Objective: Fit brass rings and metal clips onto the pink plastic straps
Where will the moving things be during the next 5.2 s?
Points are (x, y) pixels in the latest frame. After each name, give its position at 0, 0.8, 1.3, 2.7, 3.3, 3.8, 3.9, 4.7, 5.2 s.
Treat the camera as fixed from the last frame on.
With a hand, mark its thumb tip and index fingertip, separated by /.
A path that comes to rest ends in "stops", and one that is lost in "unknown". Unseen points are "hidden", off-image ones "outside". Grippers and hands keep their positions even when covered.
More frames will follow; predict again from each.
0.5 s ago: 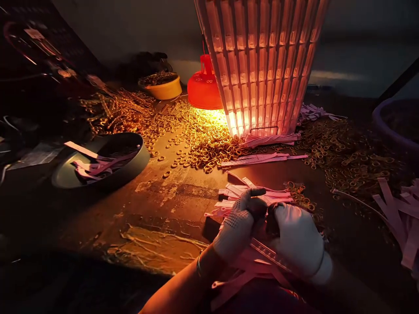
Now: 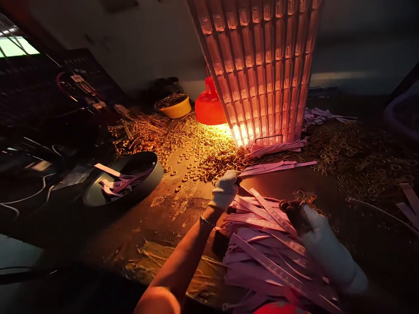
pink plastic strap: (265, 169) (273, 213) (310, 254) hidden hidden hidden hidden hidden hidden
handful of metal clips: hidden hidden hidden (348, 192) (341, 184) (326, 244) (332, 250) (312, 246) (344, 243)
left hand: (242, 182)/(245, 179) (262, 202)/(263, 203) (307, 238)/(299, 251) unknown
right hand: (290, 217)/(281, 213) (307, 242)/(291, 228) (321, 237)/(313, 245) (348, 184)/(346, 183) (339, 187)/(334, 181) (314, 245)/(301, 237) (317, 249)/(304, 238) (308, 257)/(309, 253) (346, 253)/(332, 243)

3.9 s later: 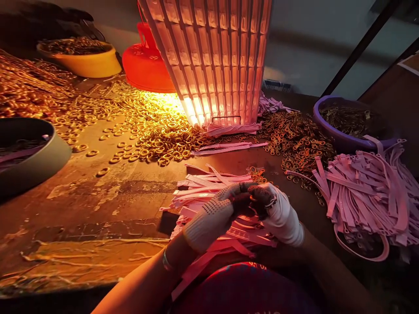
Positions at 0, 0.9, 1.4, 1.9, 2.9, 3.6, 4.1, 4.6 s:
pink plastic strap: (225, 146) (225, 146) (229, 144) (224, 146) (241, 175) (237, 180) hidden hidden
handful of metal clips: (263, 201) (252, 204) (275, 197) (289, 202) (263, 190) (259, 198) (263, 194) (282, 190)
left hand: (256, 199)/(260, 188) (248, 194)/(247, 187) (221, 156)/(220, 157) (200, 156)/(201, 156) (254, 185)/(248, 197) (247, 203)/(251, 208) unknown
right hand: (253, 203)/(244, 196) (248, 213)/(250, 210) (275, 204)/(267, 200) (285, 210)/(281, 200) (268, 198)/(264, 198) (264, 203)/(264, 201) (265, 201)/(264, 198) (283, 191)/(282, 191)

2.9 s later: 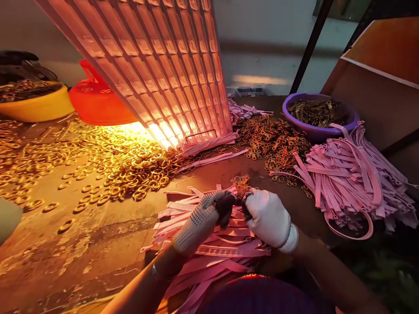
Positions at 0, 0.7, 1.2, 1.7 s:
handful of metal clips: (246, 201) (246, 208) (250, 204) (269, 193)
left hand: (233, 200)/(230, 213) (233, 219)/(238, 222) unknown
right hand: (253, 207)/(250, 208) (252, 213)/(251, 210) (252, 210)/(252, 207) (270, 194)/(269, 195)

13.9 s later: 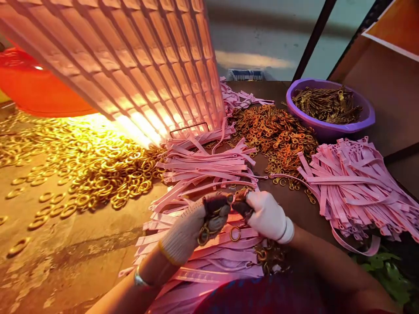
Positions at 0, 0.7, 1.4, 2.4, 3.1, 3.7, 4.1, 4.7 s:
handful of metal clips: hidden hidden hidden hidden (272, 169) (246, 228) (283, 218) (282, 212)
pink plastic strap: (219, 185) (241, 177) (211, 203) hidden hidden hidden hidden hidden
right hand: (236, 206)/(239, 206) (239, 192)/(232, 192) (246, 222)/(244, 231) (272, 245)/(271, 251) (276, 166)/(272, 163) (243, 238)/(247, 237) (277, 222)/(270, 216) (287, 223)/(277, 214)

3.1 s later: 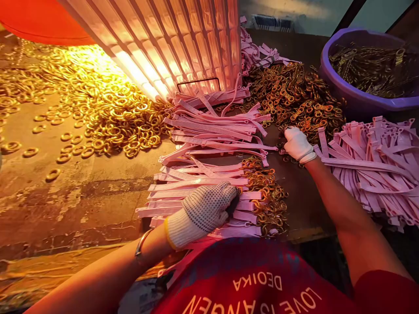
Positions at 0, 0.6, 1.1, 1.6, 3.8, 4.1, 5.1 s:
handful of metal clips: (283, 144) (249, 193) (289, 192) (287, 187) hidden (283, 148) (259, 219)
left hand: (230, 200)/(234, 201) (244, 194)/(233, 202) (253, 162)/(250, 165) (276, 153)/(276, 152) (208, 221)/(216, 219) (213, 230)/(223, 218) (225, 218)/(227, 213)
right hand: (289, 142)/(285, 138) (246, 201)/(250, 201) (282, 194)/(275, 188) (290, 197)/(282, 187) unknown

